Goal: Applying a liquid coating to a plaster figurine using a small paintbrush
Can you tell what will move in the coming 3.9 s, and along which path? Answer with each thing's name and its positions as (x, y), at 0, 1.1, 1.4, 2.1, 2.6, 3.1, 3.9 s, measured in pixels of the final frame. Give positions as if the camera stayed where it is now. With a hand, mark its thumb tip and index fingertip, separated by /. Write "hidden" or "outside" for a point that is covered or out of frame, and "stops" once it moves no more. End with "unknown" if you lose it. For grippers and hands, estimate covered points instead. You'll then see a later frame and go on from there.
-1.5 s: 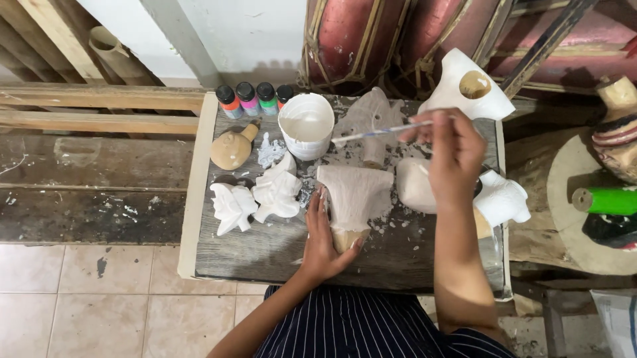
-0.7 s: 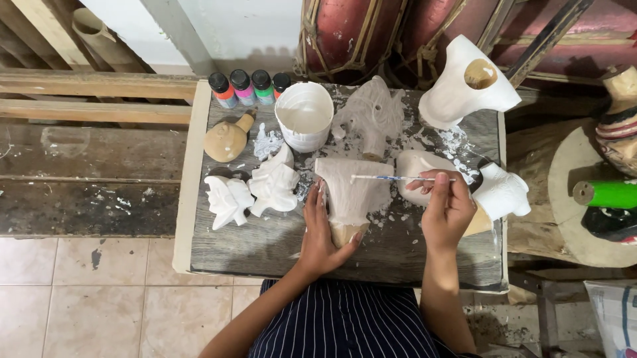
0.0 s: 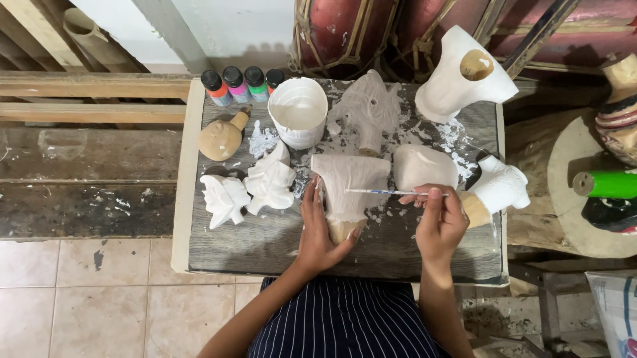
small thin paintbrush: (397, 193) (402, 176) (399, 187) (394, 206) (396, 211) (398, 209) (408, 192)
right hand: (437, 190)/(415, 195) (441, 179)/(422, 179) (437, 190)/(417, 191) (432, 203)/(413, 208) (435, 208)/(415, 213) (438, 205)/(418, 210) (450, 192)/(429, 196)

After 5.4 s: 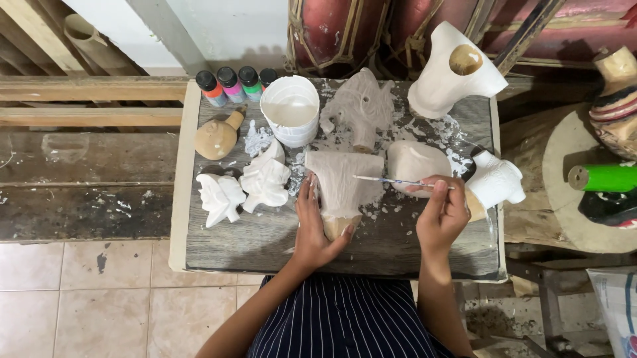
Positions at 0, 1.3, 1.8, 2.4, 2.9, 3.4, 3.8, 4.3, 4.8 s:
small thin paintbrush: (403, 182) (387, 175) (388, 181) (390, 177) (387, 195) (390, 194) (388, 192) (392, 207) (400, 193)
right hand: (443, 182)/(424, 188) (424, 173)/(406, 178) (426, 177)/(410, 181) (426, 180)/(407, 183) (418, 188)/(402, 194) (422, 192)/(404, 194) (423, 193)/(404, 196) (429, 200)/(410, 204) (443, 195)/(425, 201)

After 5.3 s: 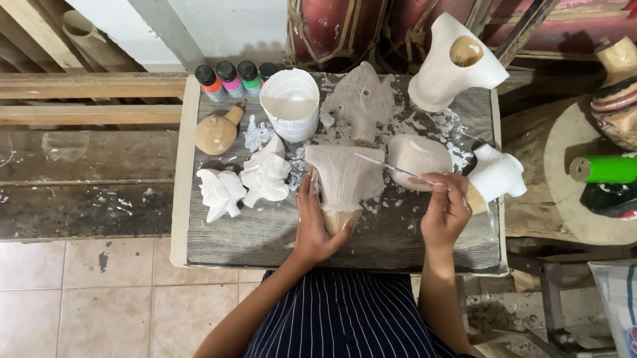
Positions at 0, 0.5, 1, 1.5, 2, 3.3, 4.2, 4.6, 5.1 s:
small thin paintbrush: (400, 171) (393, 184) (389, 194) (392, 172) (389, 161) (382, 168) (385, 164) (385, 160) (382, 177)
right hand: (442, 181)/(425, 184) (434, 183)/(417, 187) (425, 185)/(407, 190) (432, 170)/(414, 173) (428, 161)/(408, 166) (414, 163)/(399, 169) (420, 158)/(400, 163) (424, 153)/(404, 159) (408, 166)/(391, 174)

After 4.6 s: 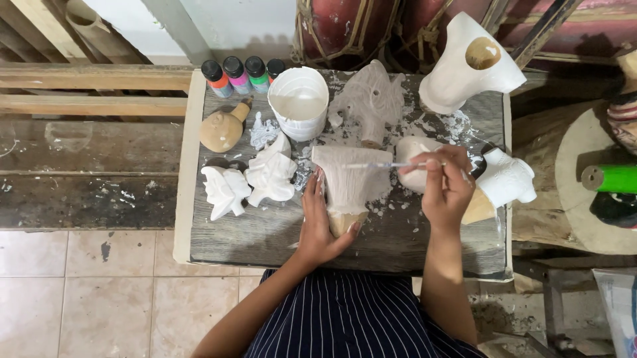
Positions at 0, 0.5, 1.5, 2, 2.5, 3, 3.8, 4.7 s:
small thin paintbrush: (394, 165) (390, 183) (385, 190) (386, 187) (383, 188) (392, 176) (404, 158) (400, 187)
right hand: (435, 160)/(414, 165) (419, 173)/(400, 179) (406, 176)/(392, 184) (407, 171)/(394, 180) (410, 172)/(394, 182) (427, 163)/(408, 165) (443, 162)/(422, 162) (430, 173)/(413, 180)

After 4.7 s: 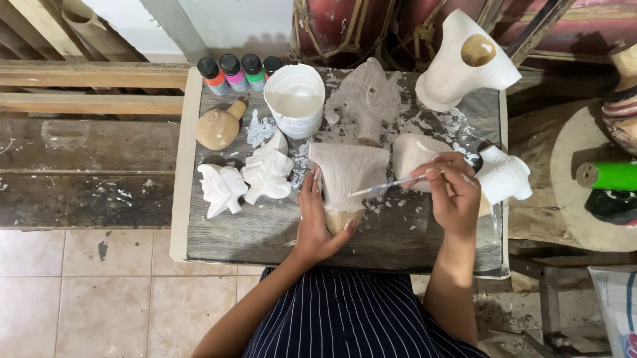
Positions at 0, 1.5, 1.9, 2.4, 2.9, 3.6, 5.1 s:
small thin paintbrush: (396, 183) (403, 178) (415, 154) (417, 160) (410, 172) (420, 153) (418, 163)
right hand: (426, 169)/(409, 176) (445, 167)/(428, 169) (462, 155)/(442, 158) (460, 156)/(437, 160) (448, 161)/(429, 163) (470, 156)/(445, 160) (465, 158)/(443, 162)

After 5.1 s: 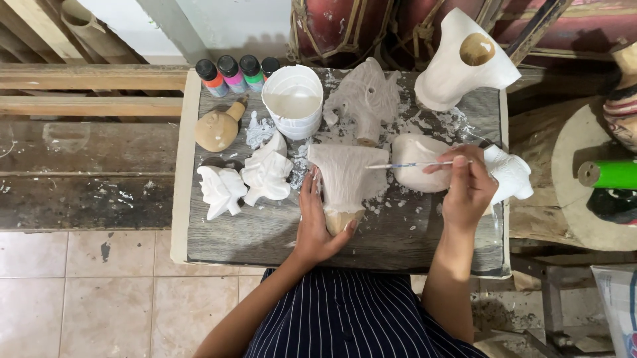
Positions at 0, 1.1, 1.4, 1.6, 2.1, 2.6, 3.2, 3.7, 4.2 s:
small thin paintbrush: (417, 164) (394, 177) (402, 159) (397, 160) (392, 149) (389, 172) (383, 152) (377, 169) (368, 181)
right hand: (464, 158)/(442, 162) (442, 156)/(422, 160) (442, 156)/(421, 161) (432, 155)/(415, 162) (432, 153)/(412, 158) (424, 163)/(406, 170) (419, 156)/(400, 154) (409, 164)/(394, 170) (385, 168)/(374, 180)

